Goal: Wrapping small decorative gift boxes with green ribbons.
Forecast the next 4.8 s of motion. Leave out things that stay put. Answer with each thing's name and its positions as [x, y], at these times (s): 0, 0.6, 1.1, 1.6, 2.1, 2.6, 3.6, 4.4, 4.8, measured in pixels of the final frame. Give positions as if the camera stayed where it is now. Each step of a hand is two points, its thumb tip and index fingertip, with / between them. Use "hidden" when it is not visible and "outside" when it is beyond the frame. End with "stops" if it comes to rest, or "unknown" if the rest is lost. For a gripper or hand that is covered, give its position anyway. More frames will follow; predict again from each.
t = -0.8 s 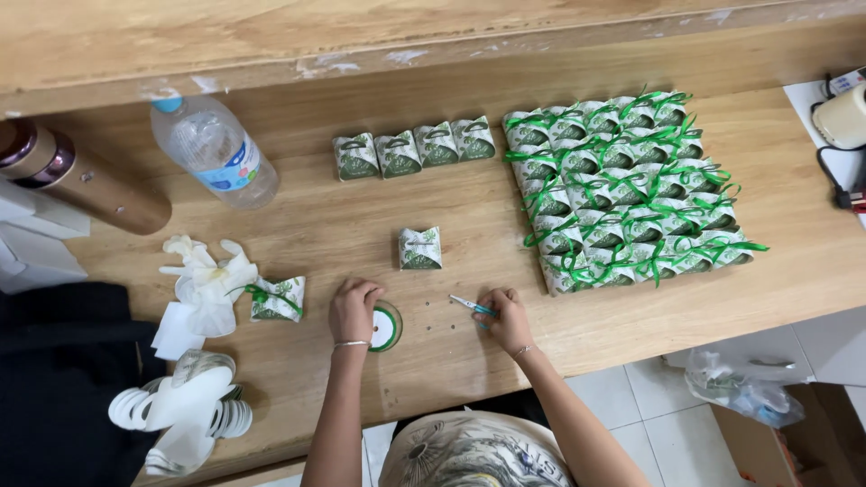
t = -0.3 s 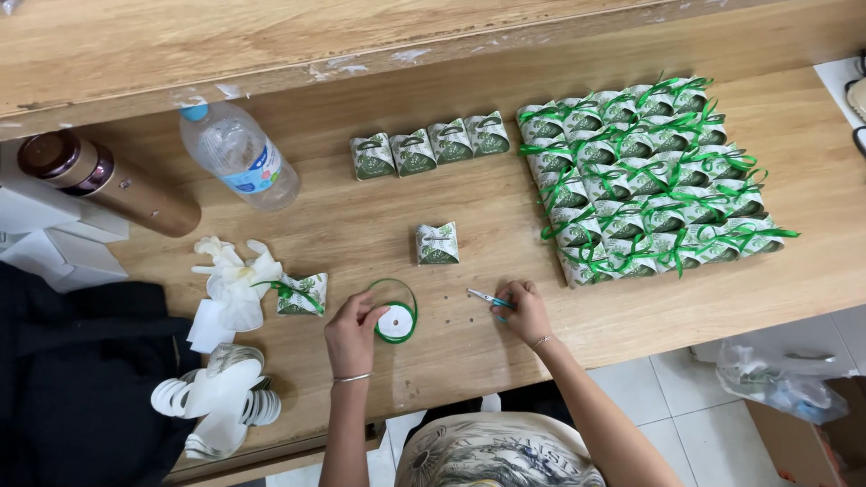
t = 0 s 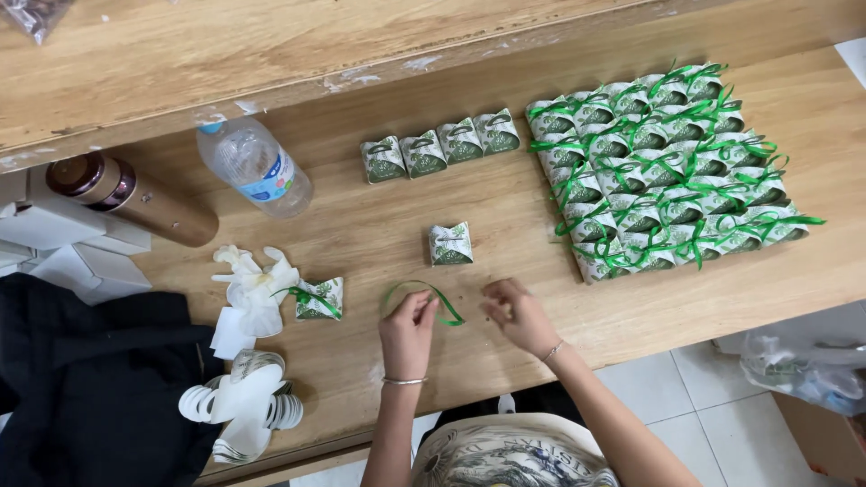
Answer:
green ribbon spool with white core: [411, 325] [413, 326] [413, 326] [420, 325] [432, 324] [445, 311] stops
green ribbon strand: [426, 287] [467, 306] [506, 324] [556, 256] [617, 261] [498, 272] [521, 259] [521, 265] [521, 255]
small green and white gift box: [451, 243] [451, 243] [451, 243] [451, 243] [451, 243] [458, 245] [483, 272] [485, 277] [489, 270]
left hand: [436, 304]/[428, 294] [463, 297]/[457, 297] [485, 303]/[462, 271] [455, 342]/[429, 306] [448, 343]/[443, 304] [455, 239]/[454, 223] [474, 275]/[473, 269] [471, 276]/[466, 281] [462, 257]/[456, 265]
right hand: [485, 312]/[487, 296] [473, 337]/[456, 311] [516, 278]/[502, 285] [718, 178]/[709, 182] [821, 184]/[812, 181] [525, 255]/[519, 251] [483, 291]/[484, 283] [491, 301]/[482, 278] [495, 296]/[483, 270]

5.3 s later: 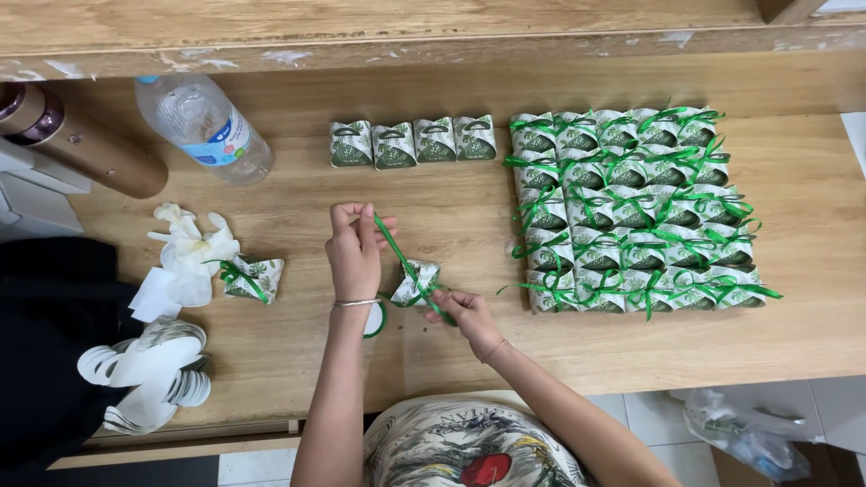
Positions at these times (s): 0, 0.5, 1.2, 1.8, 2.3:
green ribbon strand: [409, 268] [430, 305] [449, 326] [452, 325] [441, 307]
left hand: [369, 207]/[366, 211] [415, 252]/[409, 249] [463, 351]/[463, 345] [423, 296]/[437, 307] [417, 280]/[426, 281]

